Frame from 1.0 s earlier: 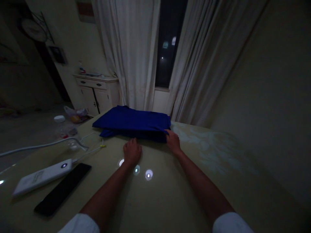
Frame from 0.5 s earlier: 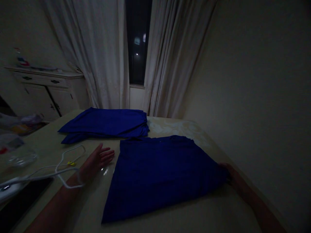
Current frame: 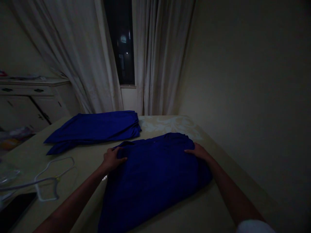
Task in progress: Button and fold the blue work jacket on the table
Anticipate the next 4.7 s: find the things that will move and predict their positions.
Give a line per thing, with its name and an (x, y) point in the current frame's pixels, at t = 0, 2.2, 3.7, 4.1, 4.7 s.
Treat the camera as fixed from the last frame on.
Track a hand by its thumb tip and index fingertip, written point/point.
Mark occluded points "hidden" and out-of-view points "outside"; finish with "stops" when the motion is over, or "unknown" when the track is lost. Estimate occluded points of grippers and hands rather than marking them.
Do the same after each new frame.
blue work jacket with reflective stripes: (155, 175) (150, 174) (162, 168) (157, 166) (156, 162)
left hand: (127, 157)/(122, 150) (127, 201)/(132, 179) (149, 130)/(146, 129) (150, 115)/(148, 112) (154, 132)/(152, 131)

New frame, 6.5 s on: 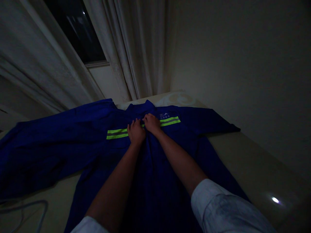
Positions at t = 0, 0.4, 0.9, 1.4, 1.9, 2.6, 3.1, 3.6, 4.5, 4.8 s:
blue work jacket with reflective stripes: (148, 159) (148, 159) (148, 161) (148, 161) (149, 161) (151, 163) (159, 176) (162, 215) outside outside
left hand: (141, 128)/(141, 120) (141, 126)/(141, 120) (140, 127)/(143, 120) (140, 128)/(145, 121) (139, 129)/(143, 119) (148, 127)/(147, 122) (149, 130)/(153, 123) (167, 178)/(156, 157) outside outside
right hand: (143, 119)/(143, 121) (153, 114)/(152, 115) (144, 127)/(144, 124) (147, 125)/(146, 125) (148, 127)/(145, 125) (159, 179)/(160, 178) outside outside outside outside

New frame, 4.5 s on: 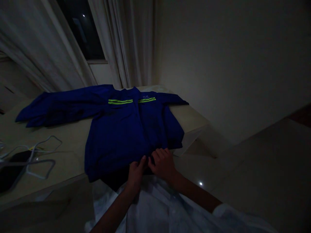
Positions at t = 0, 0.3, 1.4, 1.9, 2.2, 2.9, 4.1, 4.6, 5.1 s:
left hand: (147, 156)/(144, 168) (148, 157)/(146, 168) (147, 156)/(144, 165) (150, 154)/(147, 160) (151, 157)/(147, 163) (148, 156)/(147, 160) (154, 160)/(151, 156) (143, 154)/(145, 159) (148, 155)/(149, 158)
right hand: (149, 158)/(152, 158) (148, 156)/(151, 159) (152, 157)/(153, 152) (154, 157)/(153, 157) (154, 158)/(153, 156) (155, 158)/(153, 157) (156, 157)/(155, 156) (154, 163)/(153, 157) (154, 161)/(154, 158)

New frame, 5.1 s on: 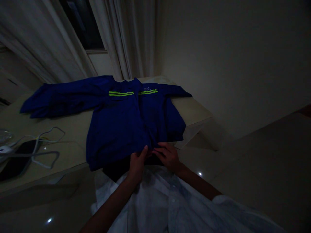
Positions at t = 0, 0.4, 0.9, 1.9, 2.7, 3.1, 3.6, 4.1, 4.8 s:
left hand: (148, 146)/(150, 149) (149, 146)/(150, 151) (149, 146)/(150, 151) (150, 147)/(150, 158) (149, 148)/(150, 153) (150, 148)/(151, 151) stops

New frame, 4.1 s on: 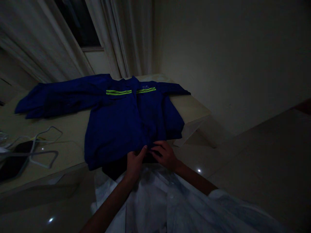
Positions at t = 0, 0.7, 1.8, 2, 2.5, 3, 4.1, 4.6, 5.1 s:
right hand: (152, 152)/(150, 149) (151, 150)/(151, 149) (149, 144)/(150, 142) (149, 145)/(149, 143) (147, 149)/(150, 147) (146, 150)/(147, 148) (139, 105)/(141, 104) (133, 89)/(134, 88) (132, 103)/(132, 99)

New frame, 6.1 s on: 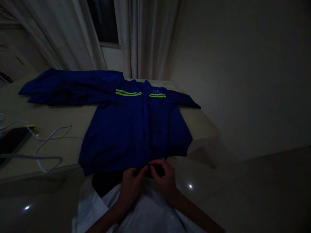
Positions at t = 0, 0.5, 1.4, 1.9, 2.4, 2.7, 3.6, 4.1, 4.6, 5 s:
left hand: (148, 167)/(149, 170) (147, 166)/(149, 169) (148, 162)/(149, 165) (148, 165)/(150, 168) (147, 165)/(149, 170) (146, 164)/(149, 170) (147, 161)/(147, 160) (146, 161)/(147, 164) (149, 161)/(151, 160) (143, 103)/(142, 98)
right hand: (152, 166)/(150, 164) (150, 166)/(152, 159) (154, 165)/(153, 160) (153, 163)/(154, 159) (152, 165)/(153, 161) (152, 165)/(152, 162) (153, 164)/(153, 160) (151, 166)/(149, 161) (152, 100)/(152, 101) (146, 94)/(151, 93)

